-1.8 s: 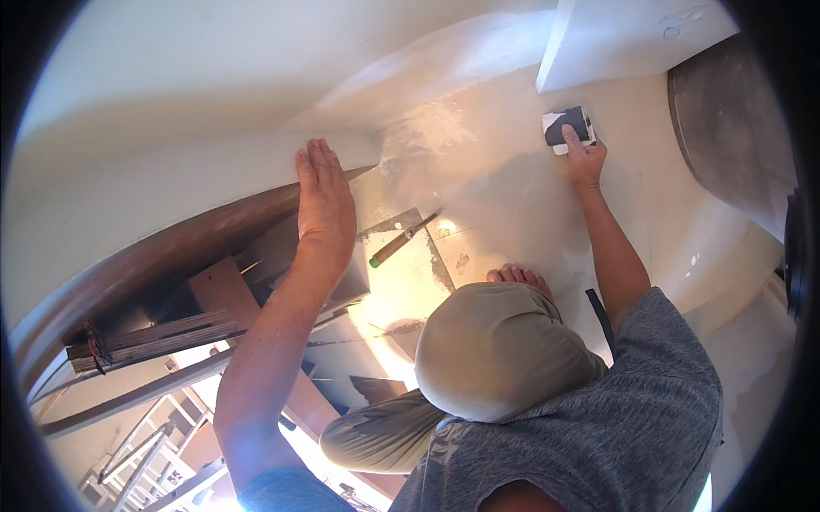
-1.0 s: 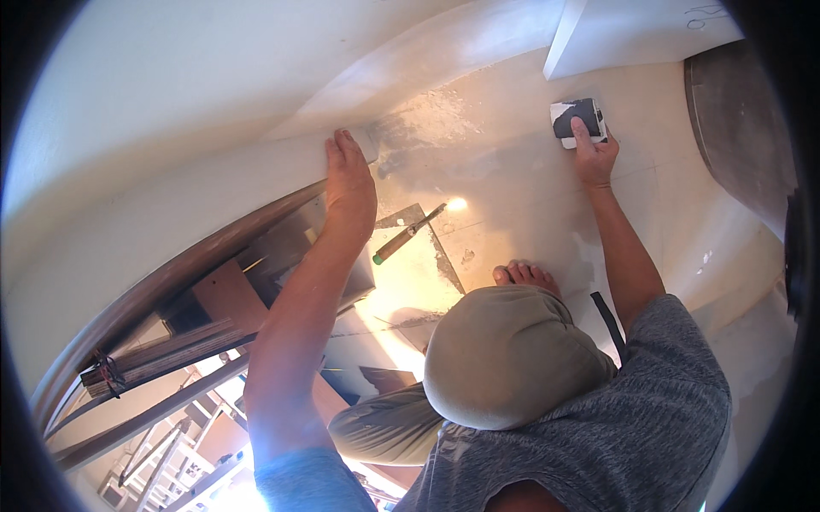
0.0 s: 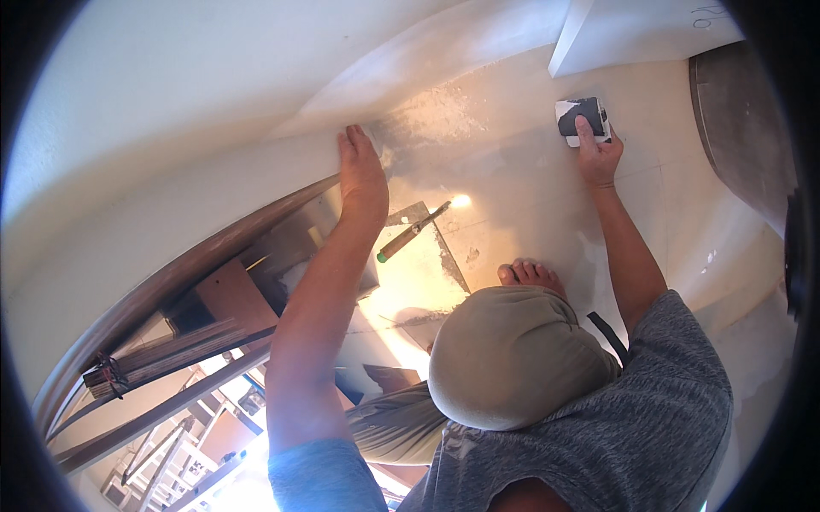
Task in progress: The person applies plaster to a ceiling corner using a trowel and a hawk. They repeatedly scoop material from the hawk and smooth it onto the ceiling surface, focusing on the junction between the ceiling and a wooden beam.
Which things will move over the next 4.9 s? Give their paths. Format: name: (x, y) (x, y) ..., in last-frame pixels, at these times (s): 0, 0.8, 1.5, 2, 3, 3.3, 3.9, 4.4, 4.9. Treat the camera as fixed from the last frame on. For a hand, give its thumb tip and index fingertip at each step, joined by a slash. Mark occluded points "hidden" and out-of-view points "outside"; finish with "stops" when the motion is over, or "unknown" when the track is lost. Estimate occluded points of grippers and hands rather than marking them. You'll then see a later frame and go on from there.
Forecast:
green-tipped hand file: (413, 232) (413, 232) (432, 245) (470, 198) (407, 174) (395, 173) (392, 184) (387, 170) (392, 184)
left hand: (368, 179)/(365, 142) (365, 188)/(357, 150) (357, 196)/(353, 154) (353, 194)/(349, 151) (351, 194)/(353, 154) (379, 224)/(366, 189) (428, 252)/(368, 229) (431, 249)/(369, 228) unknown
right hand: (579, 120)/(579, 114) (541, 180)/(552, 165) (451, 246)/(444, 238) (462, 209)/(463, 186) (396, 171)/(391, 149) (386, 173)/(380, 154) (382, 180)/(375, 156) (378, 171)/(372, 148) (380, 180)/(377, 157)

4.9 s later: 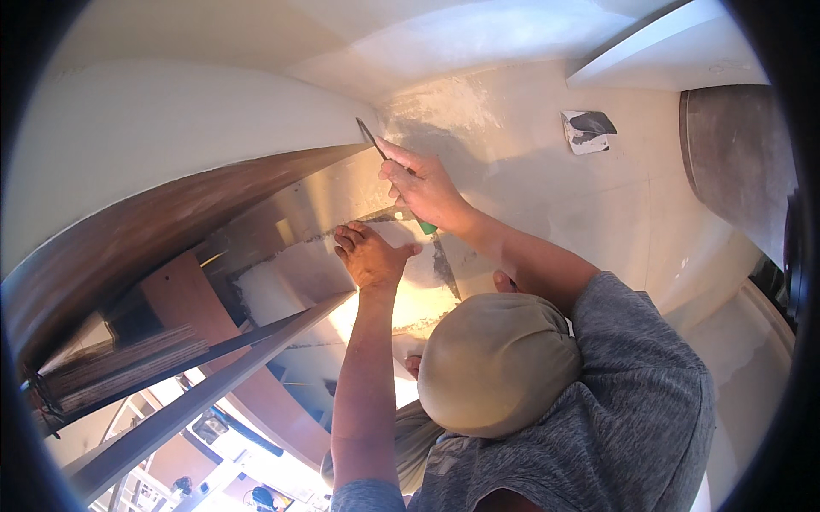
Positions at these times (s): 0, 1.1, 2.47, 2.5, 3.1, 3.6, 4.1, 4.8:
green-tipped hand file: (393, 172) (389, 169) (389, 175) (389, 174) (384, 173) (379, 159) (434, 176) (422, 180)
right hand: (383, 164)/(377, 141) (378, 160)/(374, 137) (378, 168)/(374, 144) (377, 162)/(372, 137) (373, 160)/(370, 136) (372, 153)/(369, 128) (424, 164)/(422, 145) (412, 166)/(410, 148)

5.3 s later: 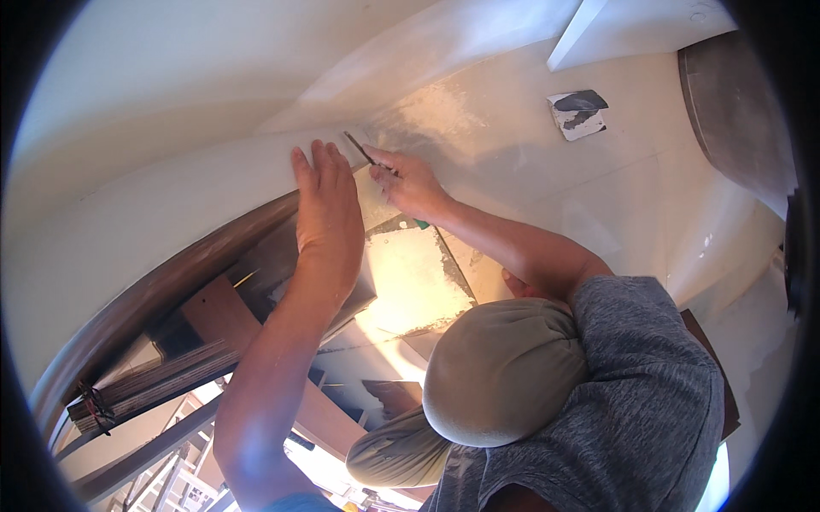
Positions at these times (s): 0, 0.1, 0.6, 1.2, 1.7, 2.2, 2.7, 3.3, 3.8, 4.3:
green-tipped hand file: (384, 175) (383, 186) (368, 174) (371, 178) (378, 191) (419, 191) (424, 181) (392, 170) (386, 177) (388, 177)
left hand: (339, 207)/(339, 161) (338, 217)/(339, 167) (335, 221)/(337, 169) (338, 223)/(339, 169) (337, 221)/(338, 170) (353, 185)/(348, 148) (366, 180)/(358, 145) (355, 199)/(353, 158) (399, 267)/(359, 233) (426, 265)/(360, 250)
right hand: (374, 172)/(367, 152) (373, 179)/(365, 157) (359, 170)/(354, 144) (363, 173)/(357, 148) (362, 179)/(357, 156) (405, 181)/(403, 164) (411, 171)/(409, 156) (382, 162)/(376, 144) (375, 170)/(369, 153) (375, 170)/(370, 147)

